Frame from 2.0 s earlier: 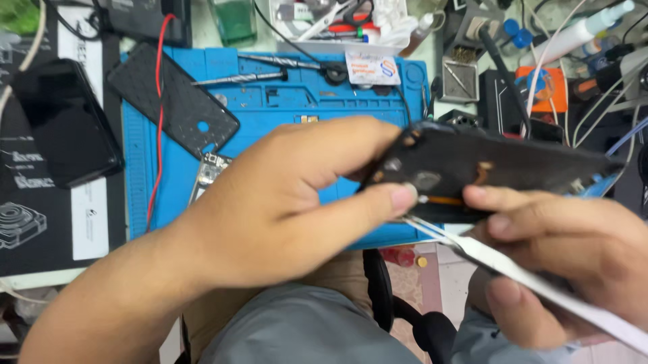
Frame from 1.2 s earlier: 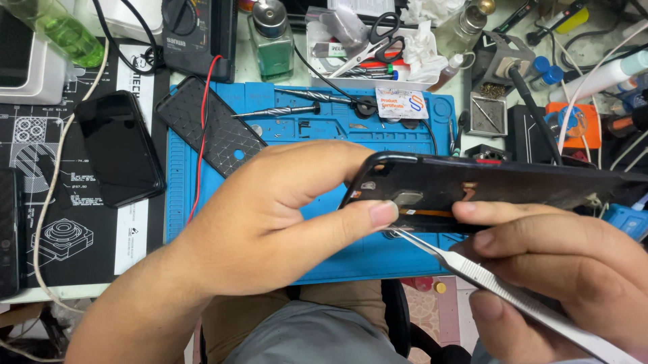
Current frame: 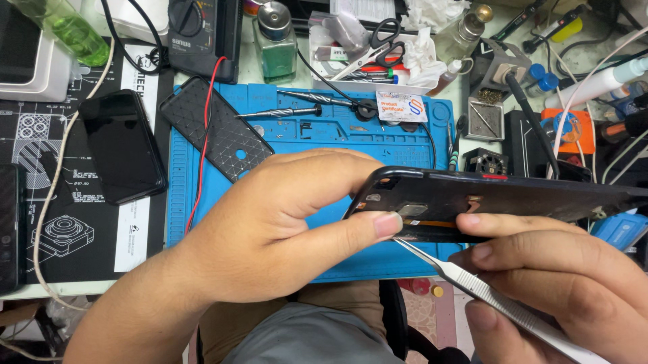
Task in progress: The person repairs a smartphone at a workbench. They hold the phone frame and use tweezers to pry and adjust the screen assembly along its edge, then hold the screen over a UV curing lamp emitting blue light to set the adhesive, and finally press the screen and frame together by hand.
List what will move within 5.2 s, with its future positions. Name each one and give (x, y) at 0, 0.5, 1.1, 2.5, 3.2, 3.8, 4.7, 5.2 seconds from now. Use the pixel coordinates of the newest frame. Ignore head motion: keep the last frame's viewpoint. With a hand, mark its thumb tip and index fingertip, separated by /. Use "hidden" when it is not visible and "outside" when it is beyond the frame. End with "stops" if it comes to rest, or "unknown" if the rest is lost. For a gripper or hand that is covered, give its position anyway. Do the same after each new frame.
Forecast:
black smartphone frame with orange flex cable: (492, 204) (494, 207) (491, 206) (496, 211) (504, 230) (498, 228) stops
silver metal tweezers: (502, 304) (503, 307) (501, 307) (506, 312) (499, 320) (496, 323) (494, 325) (493, 327)
left hand: (390, 233)/(401, 204) (388, 233)/(398, 208) (384, 231)/(394, 212) (390, 243)/(403, 208) (394, 255)/(417, 223) (382, 259)/(399, 231) (381, 259)/(397, 230) (380, 257)/(392, 231)
right hand: (467, 290)/(495, 273) (467, 290)/(496, 276) (464, 289)/(493, 279) (469, 296)/(502, 279) (477, 309)/(510, 297) (472, 314)/(505, 307) (467, 313)/(496, 302) (464, 303)/(496, 303)

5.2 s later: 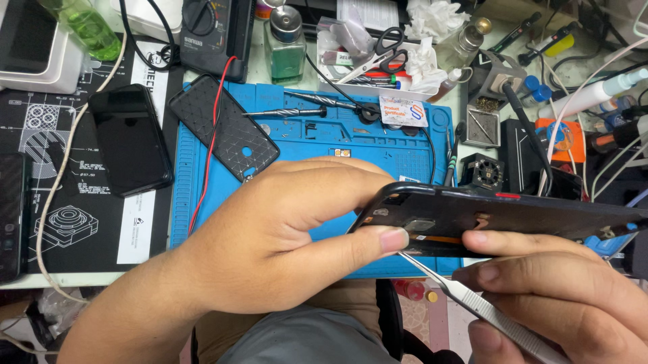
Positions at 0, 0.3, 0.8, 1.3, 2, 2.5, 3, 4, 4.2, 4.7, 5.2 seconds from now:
black smartphone frame with orange flex cable: (499, 218) (497, 218) (498, 217) (501, 219) (499, 216) (496, 211) (487, 207) (502, 221) stops
silver metal tweezers: (494, 316) (493, 317) (495, 316) (506, 315) (529, 311) (537, 312) (544, 314) (514, 315) (514, 316) (510, 317) (508, 319)
left hand: (392, 243)/(403, 220) (391, 245)/(402, 221) (394, 246)/(410, 216) (394, 248)/(411, 221) (396, 246)/(408, 217) (397, 246)/(413, 213) (398, 236)/(412, 212) (404, 261)/(414, 225) stops
right hand: (467, 295)/(498, 293) (465, 298)/(496, 292) (468, 297)/(499, 291) (483, 308)/(516, 290) (514, 314)/(508, 304) (541, 314)/(520, 310) (526, 310)/(525, 317) (497, 319)/(493, 316) (496, 318)/(493, 322) stops

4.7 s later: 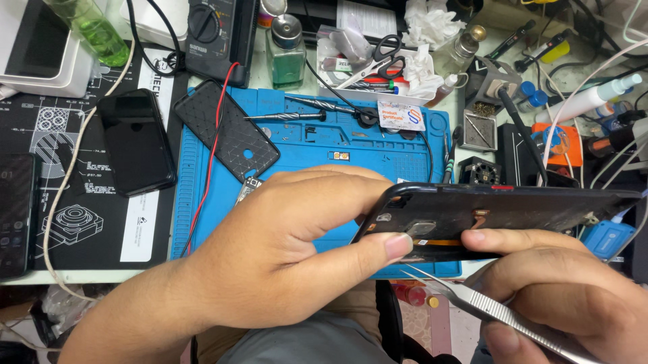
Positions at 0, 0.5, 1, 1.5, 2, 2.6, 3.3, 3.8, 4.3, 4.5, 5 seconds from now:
black smartphone frame with orange flex cable: (491, 217) (491, 220) (489, 221) (488, 220) (488, 221) (490, 222) (492, 224) (490, 226) (486, 226) (487, 235) (483, 233)
silver metal tweezers: (503, 314) (502, 316) (500, 316) (499, 317) (497, 317) (498, 318) (501, 319) (500, 322) (523, 319) (511, 323) (508, 323)
left hand: (399, 254)/(405, 218) (395, 257)/(406, 221) (393, 257)/(403, 221) (388, 258)/(404, 219) (390, 258)/(401, 219) (391, 258)/(401, 223) (395, 261)/(407, 225) (396, 263)/(402, 230) (389, 260)/(404, 225) (383, 266)/(396, 238) (380, 268)/(399, 233)
right hand: (487, 316)/(490, 321) (488, 315)/(486, 320) (484, 315)/(485, 321) (486, 313)/(491, 322) (485, 313)/(493, 321) (484, 310)/(503, 318) (483, 314)/(505, 320) (482, 315)/(502, 324) (526, 313)/(530, 328) (514, 318)/(538, 335) (504, 316)/(525, 334)

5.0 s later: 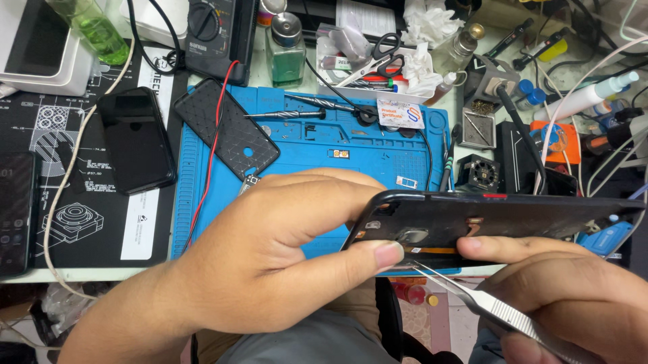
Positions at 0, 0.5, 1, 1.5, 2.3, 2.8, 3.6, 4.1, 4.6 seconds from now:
right hand: (506, 310)/(528, 328) (501, 314)/(523, 325) (500, 313)/(522, 333) (503, 311)/(523, 333) (505, 312)/(518, 335) (526, 328)/(545, 332) (501, 326)/(520, 321) stops

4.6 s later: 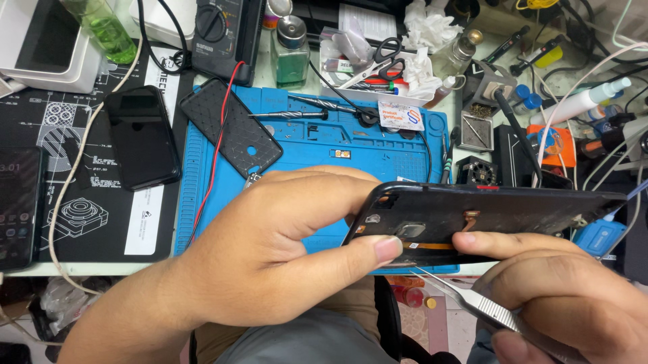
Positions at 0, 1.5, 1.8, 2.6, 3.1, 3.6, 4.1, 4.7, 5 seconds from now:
right hand: (496, 320)/(520, 313) (509, 322)/(499, 312) (495, 315)/(493, 315) (483, 316)/(485, 321) (496, 322)/(487, 312) (486, 312)/(481, 307) (480, 312)/(494, 320) (480, 309)/(494, 318) (481, 313)/(502, 308)

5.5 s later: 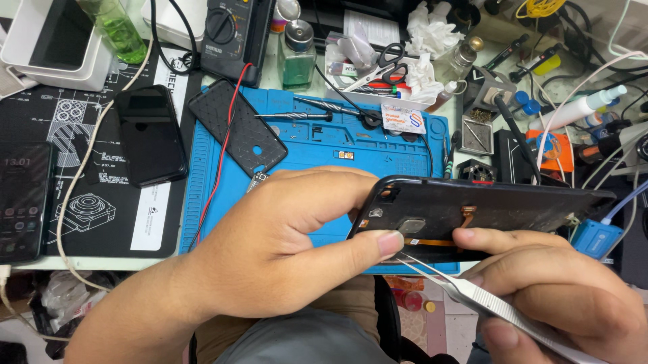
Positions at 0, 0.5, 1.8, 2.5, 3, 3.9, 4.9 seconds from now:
black smartphone frame with orange flex cable: (478, 216) (479, 218) (483, 217) (481, 218) (480, 217) (477, 216) (368, 156)
silver metal tweezers: (498, 305) (513, 305) (505, 314) (498, 315) (499, 315) (500, 316) (496, 286)
left hand: (389, 250)/(408, 215) (390, 251)/(407, 220) (399, 250)/(412, 225) (395, 250)/(406, 225) (395, 250)/(407, 225) (393, 249)/(408, 222) (315, 191)/(321, 172)
right hand: (486, 309)/(490, 313) (512, 306)/(530, 286) (493, 319)/(507, 312) (486, 316)/(493, 307) (489, 318)/(493, 303) (488, 321)/(490, 312) (451, 288)/(459, 288)

